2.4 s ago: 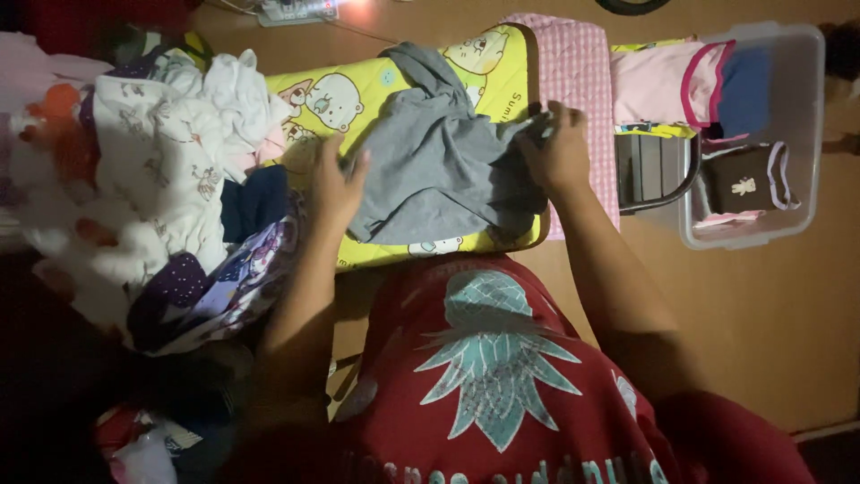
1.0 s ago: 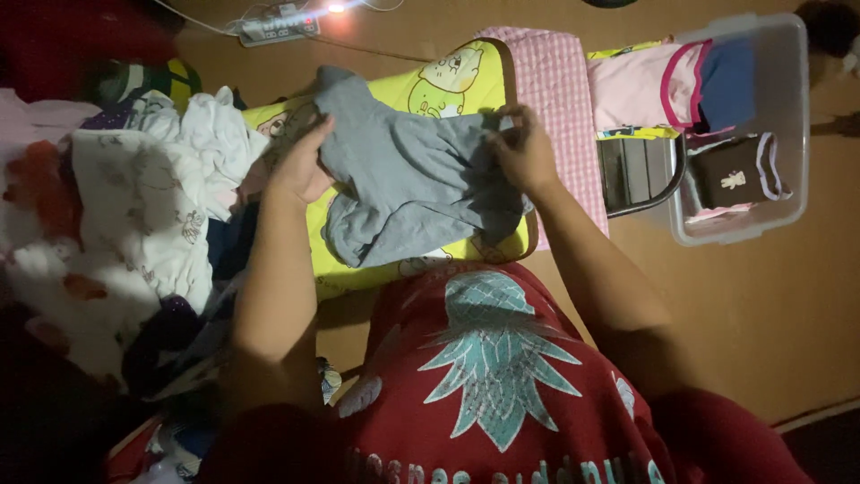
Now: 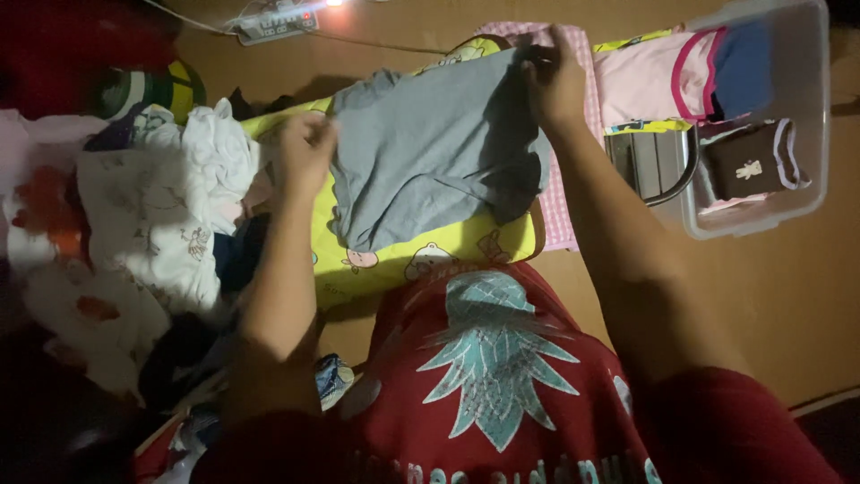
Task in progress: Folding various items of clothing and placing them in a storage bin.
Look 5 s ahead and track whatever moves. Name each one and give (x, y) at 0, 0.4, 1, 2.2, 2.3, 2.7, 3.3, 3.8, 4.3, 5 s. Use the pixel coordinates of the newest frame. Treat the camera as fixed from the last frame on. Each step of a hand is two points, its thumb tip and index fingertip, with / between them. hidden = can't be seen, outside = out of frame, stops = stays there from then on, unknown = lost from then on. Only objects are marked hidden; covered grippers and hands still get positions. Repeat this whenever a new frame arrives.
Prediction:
grey T-shirt with blue print: (433, 151) (445, 143) (458, 157) (448, 164) (447, 165) (451, 158) (486, 158) (488, 138) (492, 143) (452, 131)
left hand: (336, 125)/(329, 123) (374, 225)/(361, 215) (386, 243)/(363, 211) (378, 277)/(377, 283) (375, 289)/(375, 289) (405, 213)/(393, 205) (538, 88)/(541, 52) (541, 21)/(534, 3) (537, 57)/(535, 21) (418, 225)/(398, 188)
right hand: (525, 63)/(542, 28) (524, 204)/(528, 186) (547, 203)/(559, 197) (545, 227)/(548, 229) (550, 221)/(552, 220) (549, 192)/(556, 199) (551, 210)/(561, 207) (573, 198)/(577, 199) (581, 194)/(588, 171) (498, 180)/(505, 135)

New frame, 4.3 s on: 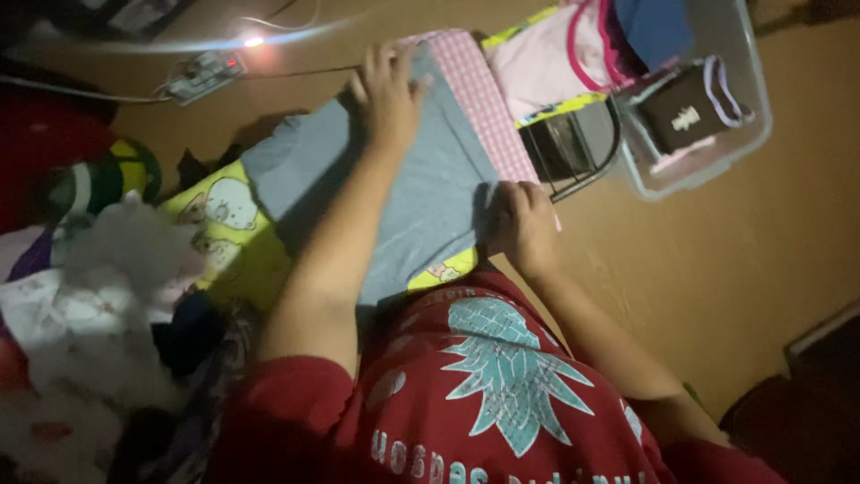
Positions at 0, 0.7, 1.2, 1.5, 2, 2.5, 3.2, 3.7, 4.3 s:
grey T-shirt with blue print: (403, 181) (358, 182) (380, 176) (378, 171) (380, 179) (382, 178) (358, 181) stops
left hand: (425, 82)/(410, 48) (355, 281)/(323, 251) (268, 206)/(259, 181) (271, 195)/(265, 174) (242, 222)/(238, 217) (257, 174)/(250, 172) (330, 288)/(341, 273) (331, 298)/(334, 288) (322, 296)/(323, 280)
right hand: (506, 209)/(505, 186) (419, 217)/(414, 170) (326, 217)/(305, 175) (306, 220)/(281, 188) (302, 220)/(279, 185) (308, 211)/(284, 179) (430, 247)/(409, 207) (451, 234)/(428, 215) (488, 179)/(476, 173)

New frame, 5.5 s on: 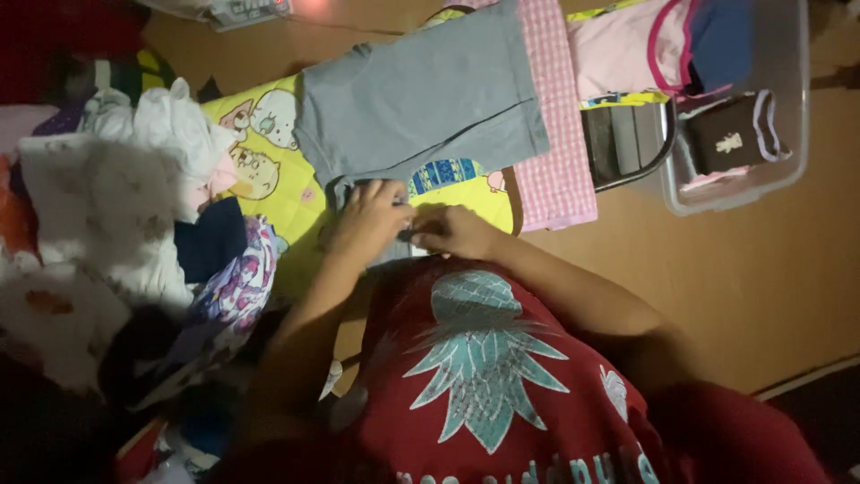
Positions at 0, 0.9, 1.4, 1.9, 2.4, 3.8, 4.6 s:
grey T-shirt with blue print: (417, 114) (426, 109) (419, 103) (418, 106) (425, 102) (434, 135) (416, 136)
left hand: (405, 224)/(417, 212) (381, 212)/(385, 175) (373, 189)/(360, 174) (350, 190)/(352, 186) (390, 217)/(388, 194) (437, 221)/(426, 190) (358, 166)/(332, 127)
right hand: (418, 238)/(411, 228) (509, 188)/(492, 176) (475, 129)/(464, 91) (521, 140)/(518, 116) (466, 188)/(457, 149) (437, 221)/(423, 181) (516, 117)/(522, 76)

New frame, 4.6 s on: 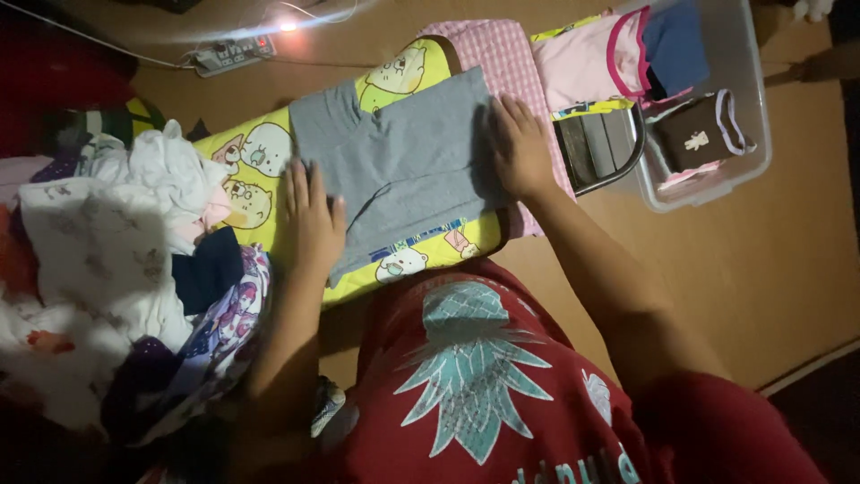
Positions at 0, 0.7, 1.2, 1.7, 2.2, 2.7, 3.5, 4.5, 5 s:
grey T-shirt with blue print: (396, 164) (391, 162) (386, 186) (386, 203) (385, 207) (402, 213) stops
left hand: (342, 198)/(314, 162) (312, 142)/(308, 137) (347, 237)/(335, 231) (311, 156)/(307, 159) (318, 157)/(324, 147) (378, 245)/(393, 221) (356, 223)/(348, 217) (383, 231)/(355, 192) (345, 246)/(310, 208)
right hand: (493, 137)/(495, 98) (473, 81)/(467, 74) (495, 151)/(491, 136) (422, 209)/(420, 172) (431, 185)/(436, 145) (431, 169)/(398, 205) (483, 154)/(485, 154) (419, 203)/(424, 161) (467, 173)/(497, 147)

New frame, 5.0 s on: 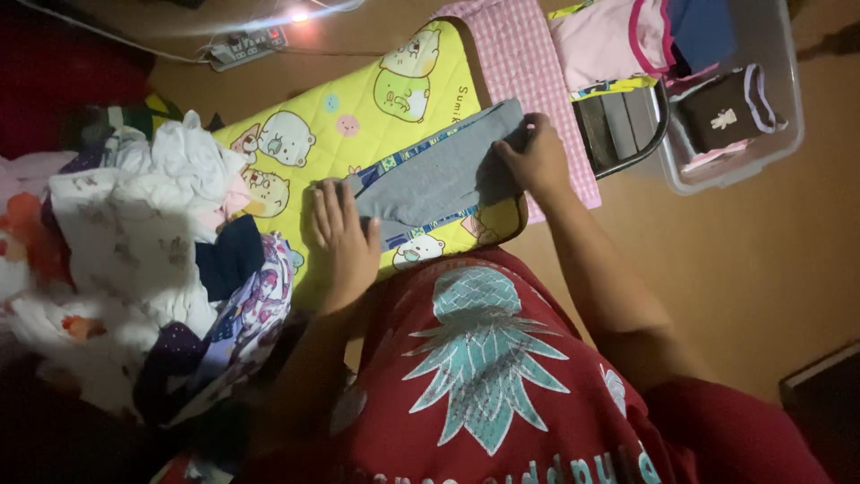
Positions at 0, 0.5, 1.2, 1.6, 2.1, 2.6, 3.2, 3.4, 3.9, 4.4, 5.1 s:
grey T-shirt with blue print: (430, 181) (423, 187) (426, 184) (382, 194) (377, 203) (383, 196) (390, 199) (379, 197) (422, 181) (464, 164) (593, 51)
left hand: (377, 220)/(343, 182) (324, 185)/(319, 188) (394, 210)/(377, 172) (386, 192)/(385, 177) (366, 206)/(345, 185) (417, 220)/(394, 179) (421, 237)/(386, 200) (353, 205)/(375, 196) (369, 221)/(404, 174) (419, 204)/(422, 168) (493, 108)/(513, 61)
right hand: (498, 143)/(529, 116) (504, 142)/(514, 142) (518, 145)/(510, 136) (415, 227)/(394, 196) (415, 200)/(400, 160) (414, 206)/(405, 163) (429, 195)/(432, 178) (405, 229)/(392, 189) (489, 156)/(479, 169) (501, 171)/(494, 136) (604, 85)/(597, 62)

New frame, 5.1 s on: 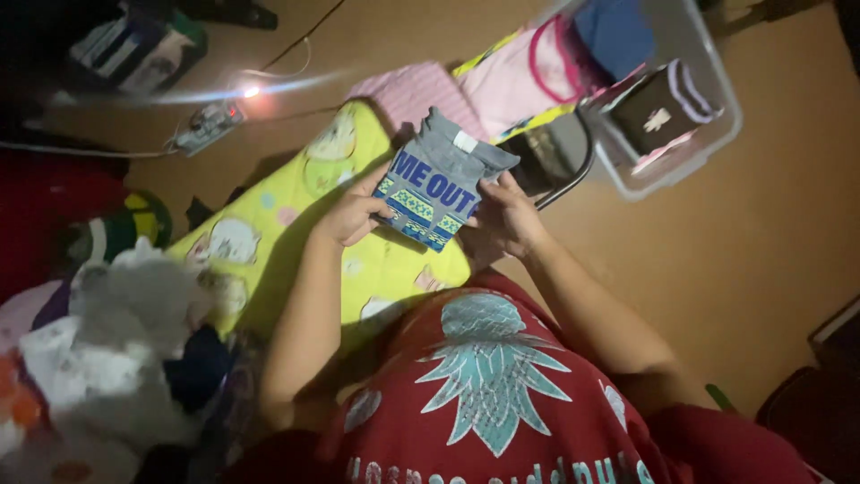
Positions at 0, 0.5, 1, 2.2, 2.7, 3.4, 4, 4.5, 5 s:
grey T-shirt with blue print: (441, 181) (523, 30) (523, 27) (490, 84) stops
white garment with red and orange prints: (60, 437) (60, 437) (60, 437) (60, 437) (60, 437) (109, 356) (109, 328) (178, 272) (226, 227)
left hand: (388, 212)/(402, 162) (457, 57)/(456, 14) (466, 75)/(451, 38) (379, 203)/(341, 169) (304, 297)/(272, 279) (225, 350)/(190, 334) (126, 343)/(109, 350) (250, 281)/(232, 279) (274, 306)/(238, 299)
right hand: (484, 182)/(477, 157) (557, 77)/(555, 84) (560, 74)/(583, 63) (404, 183)/(390, 153) (323, 274)/(310, 267) (291, 323)/(258, 306) (272, 340)/(228, 300) (270, 215)/(251, 253) (266, 190)/(242, 178)

